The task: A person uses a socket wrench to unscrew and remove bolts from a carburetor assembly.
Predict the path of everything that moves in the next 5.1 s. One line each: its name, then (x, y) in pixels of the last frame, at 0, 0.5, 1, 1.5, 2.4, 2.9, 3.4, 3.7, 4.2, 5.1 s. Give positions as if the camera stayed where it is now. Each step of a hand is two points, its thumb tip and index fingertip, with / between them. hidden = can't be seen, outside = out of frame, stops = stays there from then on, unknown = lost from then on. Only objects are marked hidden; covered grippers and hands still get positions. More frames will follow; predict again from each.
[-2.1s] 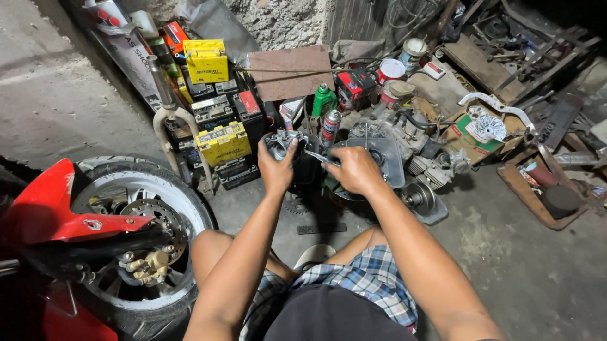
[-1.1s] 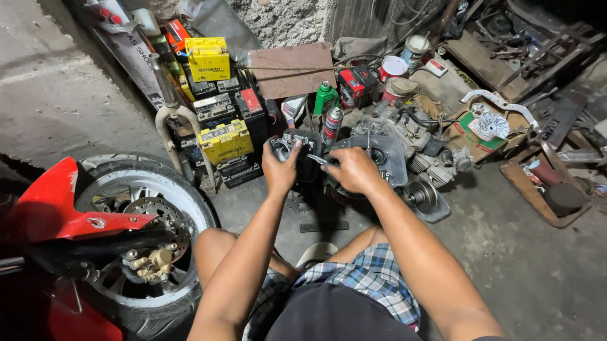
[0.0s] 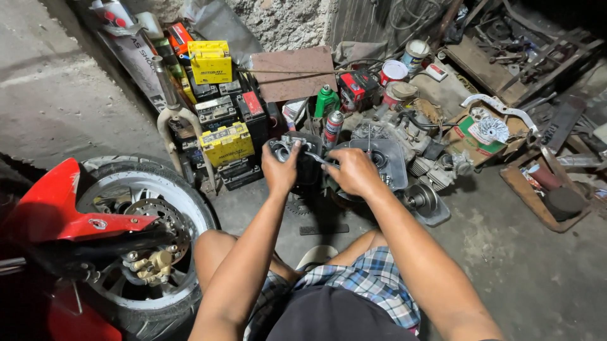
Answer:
metal carburetor: (287, 148) (291, 150) (291, 151) (291, 152) (290, 157) (288, 156) (290, 155) (288, 155) (289, 157) (282, 160)
left hand: (299, 144)/(275, 141) (303, 148)/(280, 146) (305, 146)/(280, 142) (303, 147)/(281, 146) (301, 151)/(280, 153) (300, 152)/(277, 151) (302, 151)/(281, 151) (300, 150)/(277, 149) (302, 152)/(279, 152) (296, 153)/(274, 154)
right hand: (327, 167)/(328, 160) (329, 169)/(331, 162) (326, 167)/(329, 165) (329, 168)/(333, 168) (331, 175)/(335, 171) (331, 173)/(333, 169) stops

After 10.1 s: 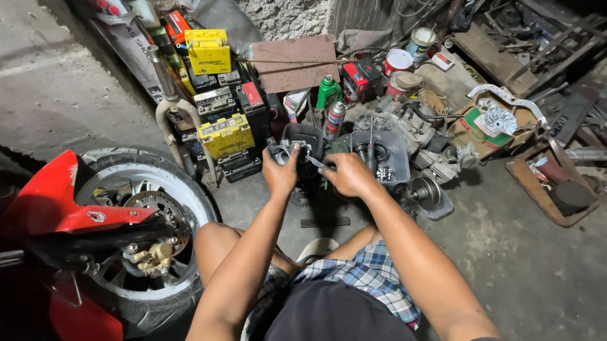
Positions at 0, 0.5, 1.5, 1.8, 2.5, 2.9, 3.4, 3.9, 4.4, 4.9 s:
metal carburetor: (285, 152) (283, 152) (282, 148) (281, 144) (280, 143) (279, 142) (281, 144) (280, 142) (284, 139) (291, 139)
metal wrench: (319, 163) (318, 163) (317, 160) (317, 158) (316, 157) (316, 156) (320, 155) (315, 156) (312, 151) (312, 147)
left hand: (299, 145)/(276, 145) (297, 145)/(274, 146) (294, 140)/(271, 141) (292, 136)/(270, 138) (291, 135)/(269, 136) (291, 135)/(269, 136) (285, 137)/(270, 142) (262, 138)/(262, 150) (267, 132)/(275, 144) (272, 135)/(276, 147)
right hand: (325, 170)/(325, 166) (323, 170)/(323, 167) (325, 167)/(326, 165) (324, 163)/(324, 161) (320, 162)/(320, 161) (320, 162)/(320, 160) (327, 162)/(326, 157) (322, 164)/(319, 157) (321, 161)/(317, 152) (320, 157)/(317, 148)

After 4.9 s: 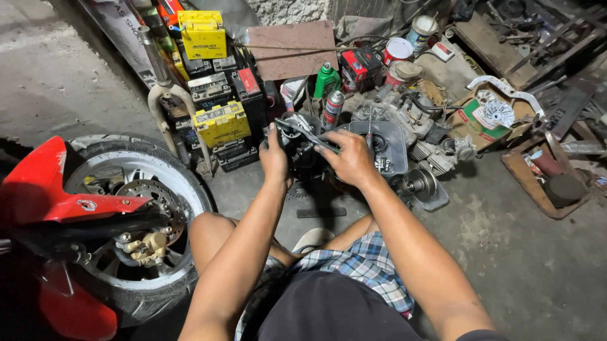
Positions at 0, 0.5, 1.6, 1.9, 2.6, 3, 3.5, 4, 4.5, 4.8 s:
metal carburetor: (290, 130) (289, 127) (285, 128) (277, 131) (285, 133) (287, 130) (289, 130) (289, 128) stops
metal wrench: (312, 138) (315, 137) (319, 134) (321, 140) (325, 144) (321, 147) (325, 140) (327, 139) (322, 145) (323, 146)
left hand: (272, 125)/(275, 138) (270, 122)/(269, 135) (269, 120)/(265, 133) (280, 122)/(264, 128) (298, 131)/(273, 121) (300, 127)/(274, 118) (306, 129)/(278, 119) (304, 127)/(276, 116) (301, 125)/(273, 117) (299, 127)/(271, 120)
right hand: (321, 149)/(318, 139) (323, 148)/(320, 139) (328, 144)/(326, 140) (330, 147)/(333, 145) (333, 145)/(339, 146) (319, 159)/(329, 151) (331, 146)/(337, 141) (336, 142)/(341, 145) (328, 149)/(331, 150) (323, 160)/(333, 153)

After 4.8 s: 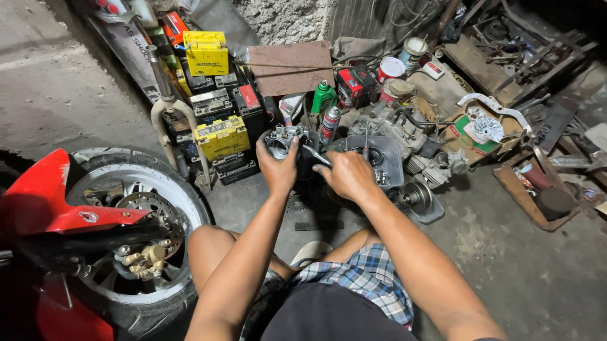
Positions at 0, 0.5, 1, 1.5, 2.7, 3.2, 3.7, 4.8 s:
left hand: (297, 138)/(270, 132) (300, 144)/(273, 135) (299, 140)/(272, 134) (302, 143)/(274, 135) (281, 139)/(265, 143) (297, 138)/(275, 131) (305, 145)/(283, 134) (297, 139)/(272, 131)
right hand: (320, 170)/(330, 164) (332, 157)/(336, 156) (324, 172)/(330, 166) (326, 160)/(332, 159) (330, 156)/(334, 160) (326, 158)/(330, 154) (327, 160)/(333, 158) (321, 163)/(326, 165)

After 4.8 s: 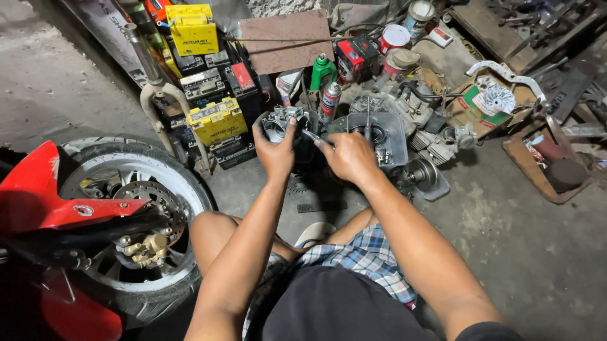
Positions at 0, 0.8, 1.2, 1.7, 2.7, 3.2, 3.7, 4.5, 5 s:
metal carburetor: (282, 123) (279, 124) (280, 124) (281, 125) (281, 125) (268, 114) (277, 116) stops
metal wrench: (318, 140) (318, 143) (316, 140) (319, 139) (316, 135) (320, 119) (313, 128) (312, 133) (317, 120)
left hand: (294, 121)/(267, 113) (293, 119)/(266, 113) (293, 121)/(266, 113) (294, 123)/(267, 115) (295, 122)/(267, 113) (278, 111)/(253, 107) (291, 113)/(264, 105) (288, 115)/(262, 109) (291, 119)/(260, 107)
right hand: (320, 145)/(325, 147) (316, 150)/(319, 147) (322, 143)/(325, 141) (318, 146)/(329, 137) (325, 138)/(328, 140) (334, 134)/(336, 130) (319, 136)/(318, 130) (319, 142)/(319, 135) (329, 134)/(329, 127)

